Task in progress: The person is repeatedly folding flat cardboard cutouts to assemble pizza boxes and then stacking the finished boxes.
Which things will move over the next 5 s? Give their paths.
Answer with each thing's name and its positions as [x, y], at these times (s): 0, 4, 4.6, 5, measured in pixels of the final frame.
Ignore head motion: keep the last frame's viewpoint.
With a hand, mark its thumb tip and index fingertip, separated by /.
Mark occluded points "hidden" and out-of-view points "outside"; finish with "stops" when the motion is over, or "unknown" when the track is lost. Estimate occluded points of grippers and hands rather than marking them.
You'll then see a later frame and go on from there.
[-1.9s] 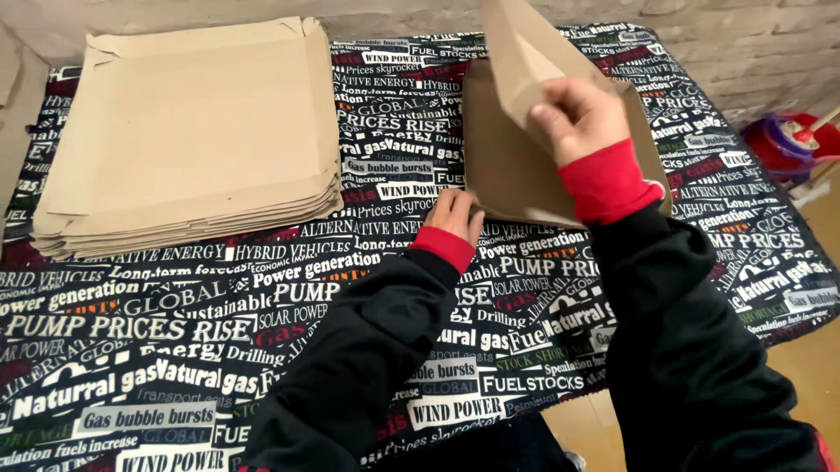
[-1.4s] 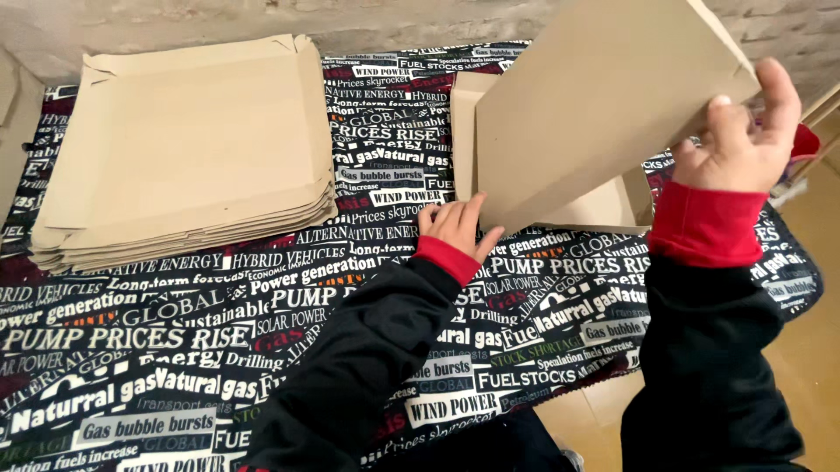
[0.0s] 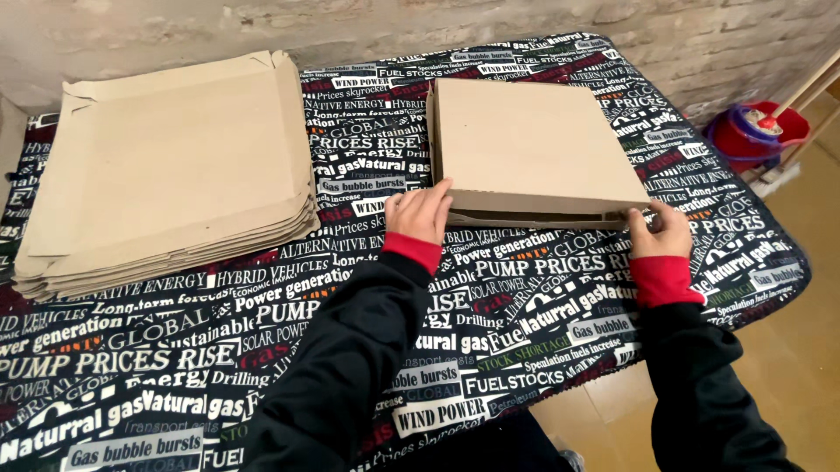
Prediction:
first cardboard pizza box lid: [532, 147] outside stops
second cardboard pizza box lid: hidden [157, 161] [179, 162] [176, 166]
left hand: [447, 199]/[449, 184] [147, 254]/[134, 238] [159, 261]/[155, 238] [158, 260]/[157, 239]

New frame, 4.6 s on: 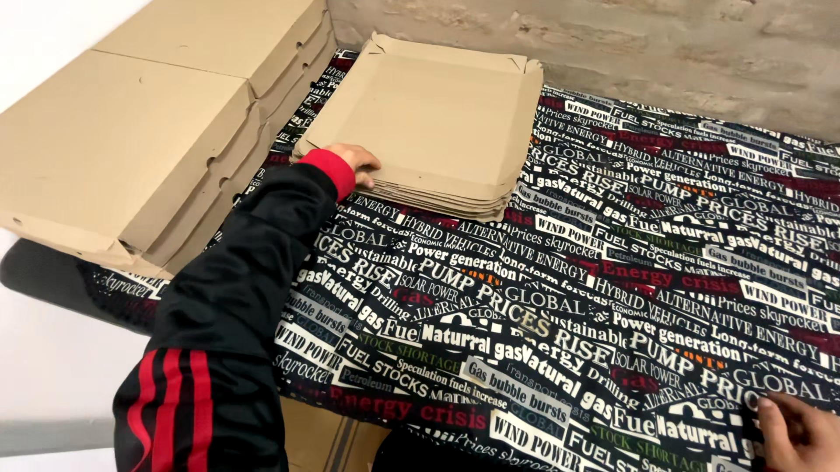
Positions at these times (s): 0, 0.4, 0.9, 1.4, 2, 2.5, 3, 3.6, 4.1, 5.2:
second cardboard pizza box lid: [427, 118] [423, 120] [426, 112] [613, 182] [713, 238] [708, 235] [708, 229] [711, 226] [715, 225] [714, 218]
second cardboard pizza box base: hidden hidden hidden [612, 189] [712, 244] [707, 241] [707, 235] [711, 231] [714, 230] [713, 223]
left hand: [374, 184]/[379, 166] [373, 183]/[379, 167] [386, 164]/[384, 162] [567, 253]/[579, 253] [573, 290]/[605, 264] [567, 272]/[570, 268] [568, 271]/[570, 271] [595, 268]/[598, 266] [596, 265]/[600, 261] [603, 261]/[603, 251]
right hand: [762, 402]/[764, 398] [761, 401]/[761, 397] [765, 401]/[766, 398] [756, 400]/[775, 392] [704, 383]/[743, 349] [653, 323]/[665, 300] [656, 305]/[636, 296] [653, 291]/[641, 282] [649, 288]/[636, 272] [641, 285]/[643, 262]

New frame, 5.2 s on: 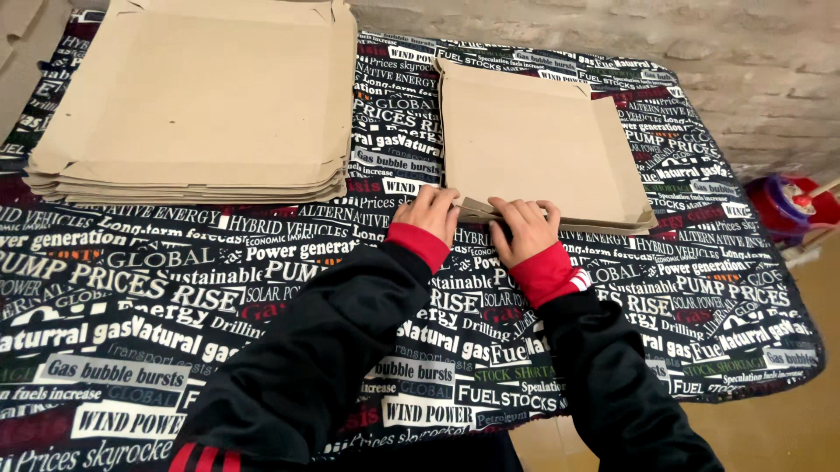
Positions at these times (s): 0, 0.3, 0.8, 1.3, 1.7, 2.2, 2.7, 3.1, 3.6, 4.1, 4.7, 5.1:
second cardboard pizza box lid: [538, 144] [538, 151] [565, 149] [593, 167] [594, 174] [598, 189] [552, 178] [554, 175] [556, 177] [560, 178] stops
second cardboard pizza box base: [538, 149] [538, 156] [564, 155] [593, 172] [594, 179] [597, 194] [551, 183] [554, 180] [553, 181] [557, 182] [558, 181] [564, 182]
left hand: [457, 209]/[455, 199] [465, 218]/[467, 211] [455, 210]/[453, 205] [449, 214]/[448, 209] [448, 214]/[447, 212] [447, 217]/[446, 215] [440, 223]/[432, 206] [438, 231]/[433, 215] [454, 248]/[450, 203] [458, 251]/[458, 208] [432, 236]/[433, 206] [451, 222]/[454, 217]
right hand: [494, 223]/[491, 201] [519, 227]/[509, 226] [528, 226]/[534, 211] [596, 275]/[608, 263] [535, 217]/[547, 207] [527, 229]/[546, 227] [495, 238]/[499, 230] [497, 240]/[491, 221] [496, 243]/[491, 218] [497, 244]/[493, 220] [501, 243]/[489, 228] [500, 240]/[490, 226]

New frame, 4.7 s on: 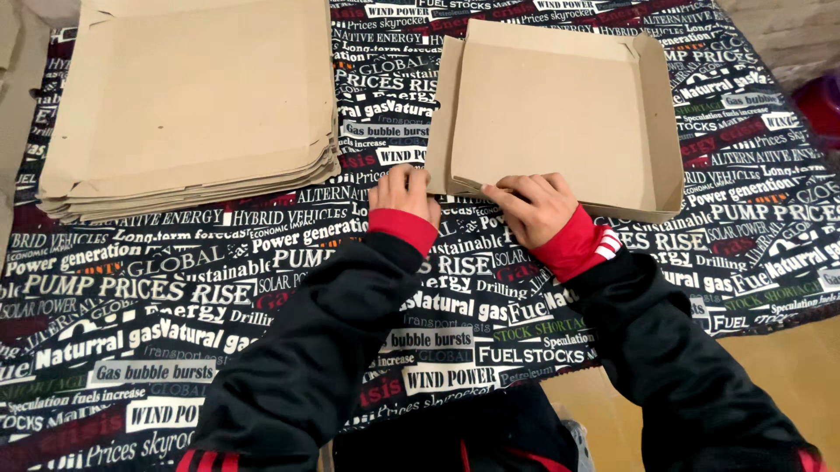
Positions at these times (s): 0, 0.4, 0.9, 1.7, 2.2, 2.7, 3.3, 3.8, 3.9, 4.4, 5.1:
second cardboard pizza box lid: [562, 118] [564, 118] [563, 116] [566, 117] [555, 122] [556, 97] [575, 102] [567, 129] [588, 131] [631, 136] [629, 135]
second cardboard pizza box base: [556, 123] [564, 123] [560, 121] [565, 122] [554, 127] [555, 103] [574, 108] [567, 134] [587, 137] [631, 142] [628, 141]
left hand: [433, 202]/[429, 172] [450, 185]/[452, 180] [444, 183]/[438, 183] [459, 182]/[448, 179] [427, 156]/[431, 153] [385, 141]/[417, 135] [401, 147]/[400, 131] [386, 142]/[389, 138] [392, 142]/[395, 139] [429, 161]/[430, 159] [523, 209]/[520, 189]
right hand: [502, 200]/[487, 186] [500, 197]/[488, 184] [501, 196]/[487, 183] [499, 195]/[486, 178] [458, 200]/[453, 190] [606, 211]/[613, 199] [509, 167]/[510, 152] [609, 222]/[593, 226] [678, 212]/[662, 218] [566, 232]/[568, 202] [565, 221]/[565, 211]

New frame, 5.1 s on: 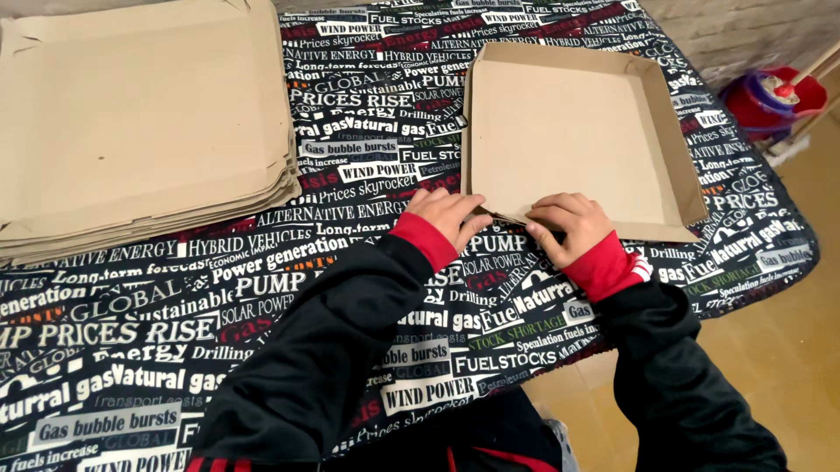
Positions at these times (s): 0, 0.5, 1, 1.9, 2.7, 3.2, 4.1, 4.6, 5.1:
second cardboard pizza box lid: [577, 140] [581, 140] [583, 135] [583, 135] [586, 132] [585, 130] [572, 131] [581, 131] [619, 102]
second cardboard pizza box base: [577, 146] [581, 150] [576, 141] [578, 141] [582, 140] [577, 140] [554, 138] [562, 146] [545, 156]
left hand: [486, 217]/[482, 197] [480, 210]/[479, 204] [495, 199]/[492, 198] [492, 206]/[498, 197] [477, 213]/[478, 209] [494, 202]/[492, 199] [495, 204]/[482, 185] [492, 204]/[478, 191] [510, 211]/[488, 182]
right hand: [527, 226]/[526, 216] [533, 212]/[537, 216] [534, 208]/[536, 207] [523, 225]/[538, 210] [536, 208]/[548, 212] [529, 213]/[537, 213] [532, 202]/[532, 192] [521, 180]/[515, 175] [779, 17]/outside

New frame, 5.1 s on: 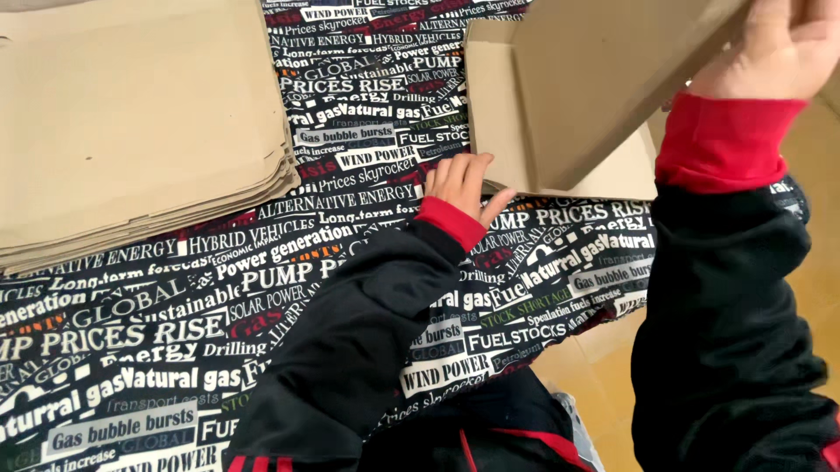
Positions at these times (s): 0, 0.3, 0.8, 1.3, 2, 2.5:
second cardboard pizza box lid: [617, 72] [644, 89] [644, 99] [608, 138] [593, 101] [571, 105]
second cardboard pizza box base: [558, 125] [581, 128] [590, 114] [590, 114] [590, 114] [580, 117]
left hand: [510, 190]/[487, 162] [509, 193]/[500, 162] [511, 194]/[509, 168] [493, 195]/[501, 170] [489, 165]/[495, 149] [509, 203]/[487, 151]
right hand: outside [769, 100]/outside [762, 157]/[803, 121] [734, 219]/[734, 213] [695, 179]/[703, 169] [667, 184]/[681, 170]

